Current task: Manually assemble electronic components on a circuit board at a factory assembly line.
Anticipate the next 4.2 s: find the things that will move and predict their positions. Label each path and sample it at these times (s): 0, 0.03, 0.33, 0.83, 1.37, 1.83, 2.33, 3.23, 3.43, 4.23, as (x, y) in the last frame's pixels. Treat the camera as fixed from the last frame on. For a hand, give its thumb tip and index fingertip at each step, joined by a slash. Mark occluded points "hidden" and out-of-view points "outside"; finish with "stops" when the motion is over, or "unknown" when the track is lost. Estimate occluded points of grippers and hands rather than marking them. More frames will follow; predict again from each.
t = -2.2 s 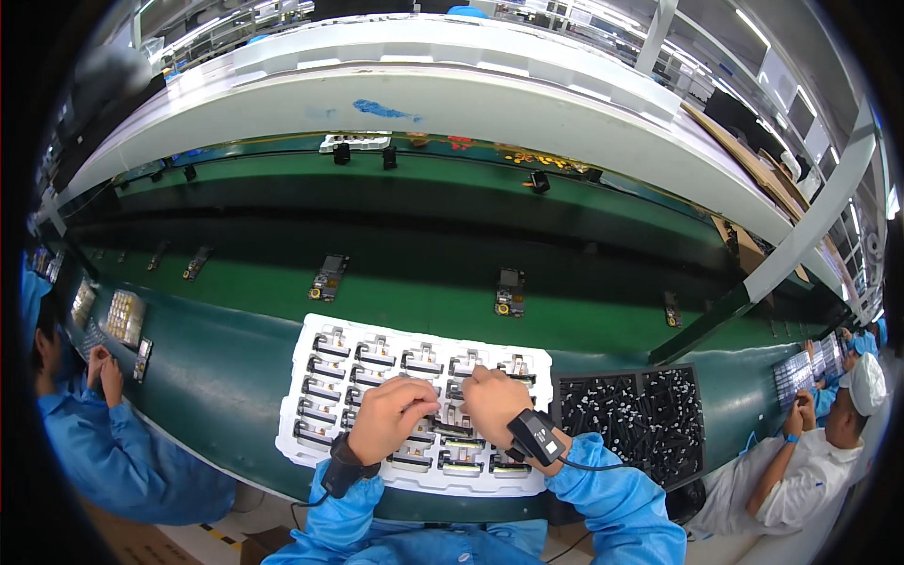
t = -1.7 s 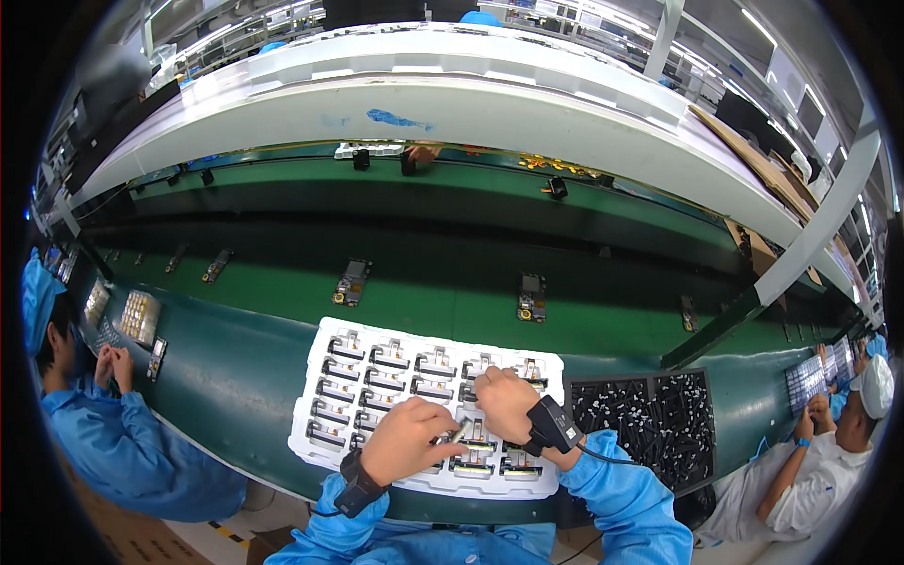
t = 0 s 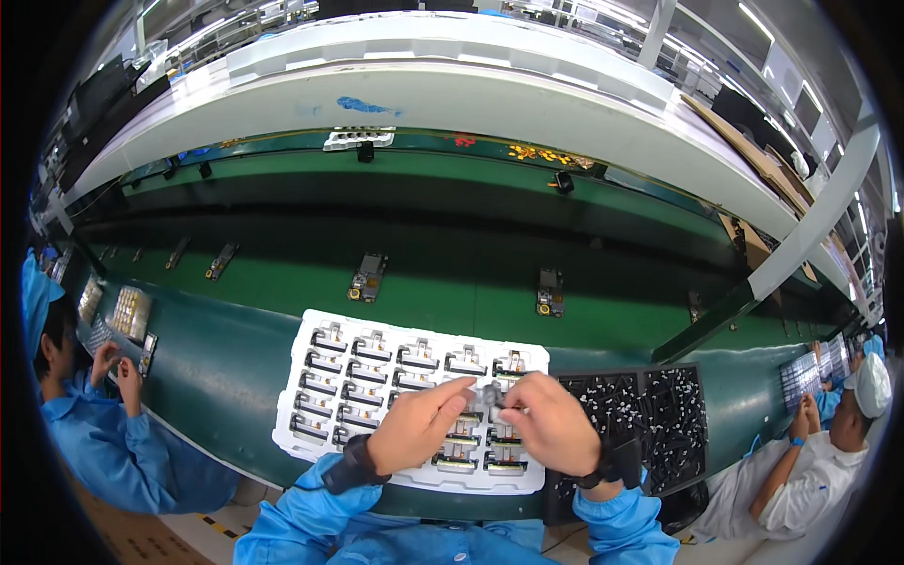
small metal module with black strip: (480, 401) (477, 402) (465, 399) (462, 396) (472, 406) (462, 395) (462, 382) (450, 385) stops
small translucent protective film: hidden hidden hidden (472, 421) (611, 443) (684, 445) hidden hidden hidden hidden
left hand: (462, 414)/(475, 398) (463, 410)/(477, 393) (455, 394)/(477, 381) (448, 387)/(479, 378) (447, 390)/(481, 384) (432, 382)/(458, 382) (451, 386)/(458, 376) (441, 386)/(451, 370) (435, 387)/(446, 368) (442, 394)/(457, 369)
right hand: (510, 416)/(517, 406) (501, 418)/(507, 408) (473, 421)/(476, 408) (477, 429)/(477, 418) (618, 433)/(642, 431) (684, 443)/(688, 446) (668, 521)/(671, 525) (473, 400)/(465, 388) (474, 399)/(463, 391) (482, 373)/(480, 367)

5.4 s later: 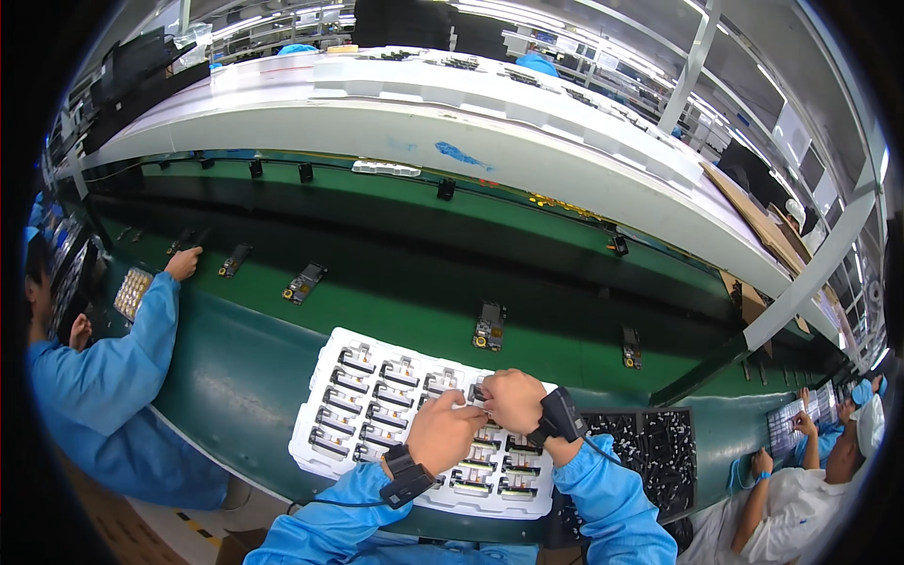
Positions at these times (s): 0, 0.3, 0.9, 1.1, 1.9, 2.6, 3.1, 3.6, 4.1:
small metal module with black strip: (479, 393) (479, 395) (475, 408) (475, 410) (469, 401) (475, 411) (484, 407) (482, 412) (446, 445)
small translucent protective film: hidden hidden hidden hidden (546, 452) (666, 475) hidden hidden hidden
left hand: (467, 428)/(483, 420) (464, 404)/(472, 392) (459, 393)/(494, 409) (461, 393)/(497, 408) (442, 381)/(483, 396) (452, 391)/(476, 400) (467, 393)/(483, 398) (462, 399)/(482, 402) (430, 438)/(455, 434)
right hand: (490, 406)/(492, 396) (491, 408)/(497, 400) (475, 430)/(474, 419) (481, 429)/(478, 417) (545, 451)/(561, 442) (672, 476)/(674, 480) (663, 557)/(670, 559) (511, 442)/(507, 430) (474, 459)/(454, 444)

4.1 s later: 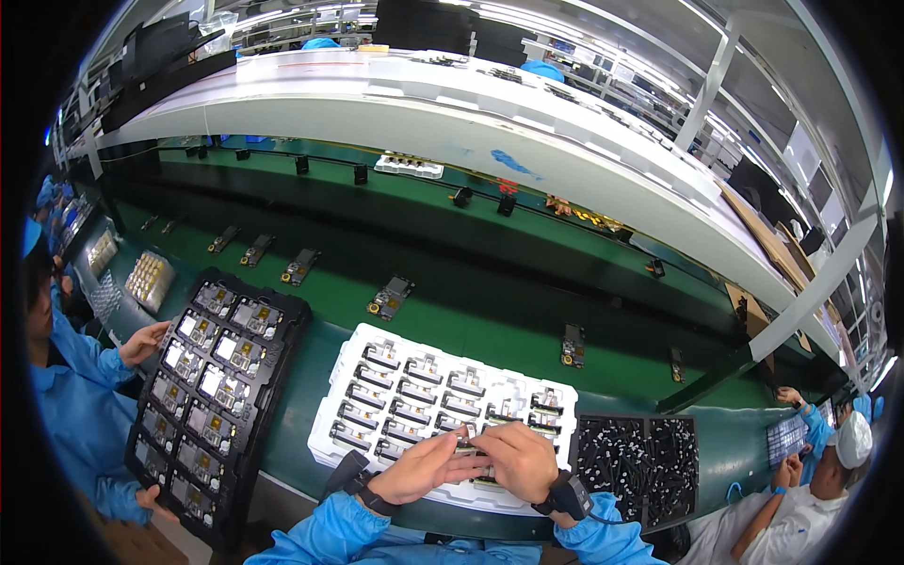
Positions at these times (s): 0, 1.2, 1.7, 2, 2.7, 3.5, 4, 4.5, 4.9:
small metal module with black strip: (468, 442) (508, 393) stops
left hand: (451, 436)/(474, 433) (412, 436)/(418, 415) (405, 437)/(410, 422) (406, 436)/(410, 421) (420, 446)/(427, 428) (434, 455)/(445, 441) stops
right hand: (493, 457)/(475, 442) (520, 405)/(512, 399) (522, 407)/(513, 400) (518, 404)/(511, 400) (469, 478)/(468, 462) (453, 487)/(450, 474) (453, 491)/(447, 467) (445, 483)/(445, 471) (442, 485)/(439, 470)

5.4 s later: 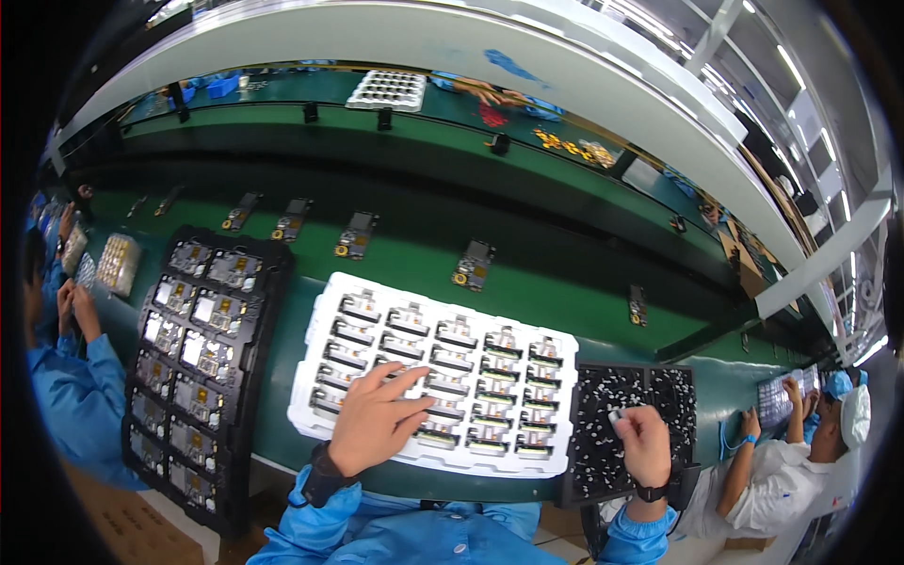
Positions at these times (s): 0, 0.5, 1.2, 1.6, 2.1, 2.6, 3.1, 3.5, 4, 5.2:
small translucent protective film: (617, 418) (662, 420) hidden hidden hidden hidden hidden hidden hidden hidden
left hand: (423, 420)/(430, 404) (417, 427)/(422, 401) (409, 438)/(415, 401) (424, 433)/(429, 388) (431, 432)/(435, 388) (431, 431)/(437, 391) (428, 422)/(430, 398) (430, 421)/(432, 396) (427, 423)/(431, 397) (422, 419)/(430, 398)
right hand: (621, 423)/(624, 416) (660, 422)/(668, 431) (661, 496)/(675, 497) (450, 422)/(449, 402) (442, 428)/(446, 423) (444, 428)/(442, 407) (439, 423)/(440, 408) (447, 423)/(442, 403) stops

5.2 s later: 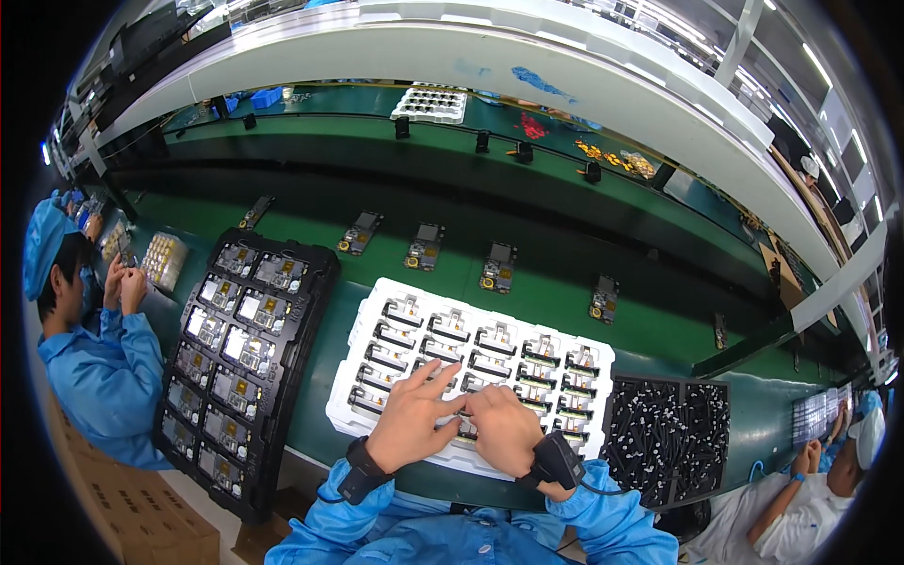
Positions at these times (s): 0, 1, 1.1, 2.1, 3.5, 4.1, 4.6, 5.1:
left hand: (455, 422)/(465, 403) (454, 421)/(463, 395) (454, 420)/(463, 395) (451, 416)/(459, 401) (450, 416)/(450, 402) (448, 420)/(447, 410) (449, 420)/(455, 411) (469, 438)/(480, 428)
right hand: (479, 423)/(469, 409) (476, 421)/(474, 411) (476, 421)/(474, 411) (468, 422)/(470, 410) (658, 489)/(658, 487) (655, 487)/(656, 485) (656, 483)/(657, 482) (670, 490)/(673, 488)

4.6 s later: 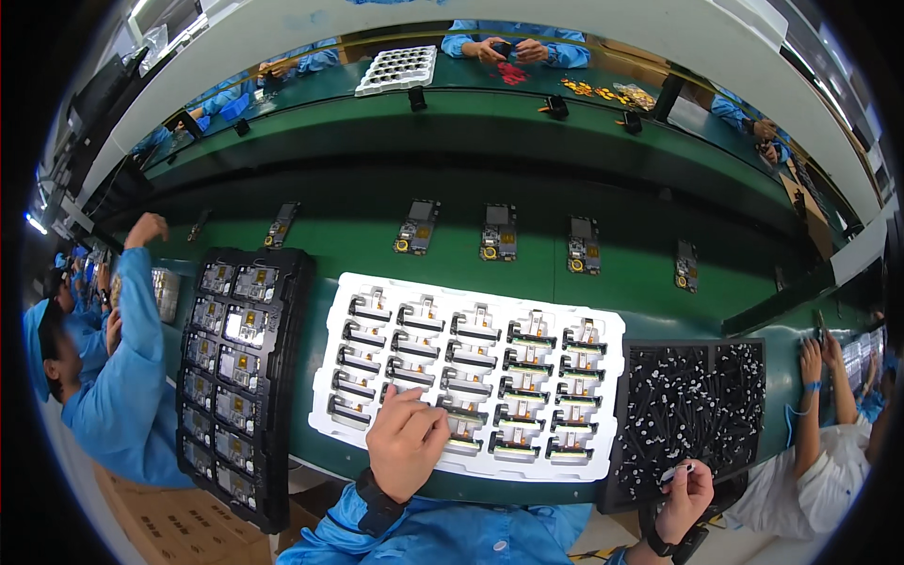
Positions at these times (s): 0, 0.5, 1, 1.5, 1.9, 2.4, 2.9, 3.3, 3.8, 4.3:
small translucent protective film: (674, 475) (694, 479) (708, 431) (743, 443) hidden hidden hidden hidden hidden hidden
left hand: (440, 417)/(442, 408) (463, 435)/(473, 423) (445, 427)/(452, 414) (439, 422)/(445, 413) (449, 428)/(456, 409) (467, 428)/(484, 415) (444, 394)/(450, 349) (448, 393)/(456, 358) (451, 392)/(457, 364) (455, 391)/(458, 362)
right hand: (683, 467)/(685, 464) (699, 474)/(703, 470) (690, 435)/(706, 427) (749, 438)/(745, 442) (699, 488)/(694, 492) (679, 465)/(690, 450) (481, 399)/(480, 391) (481, 394)/(481, 378) (474, 389)/(479, 375) (471, 386)/(476, 376)

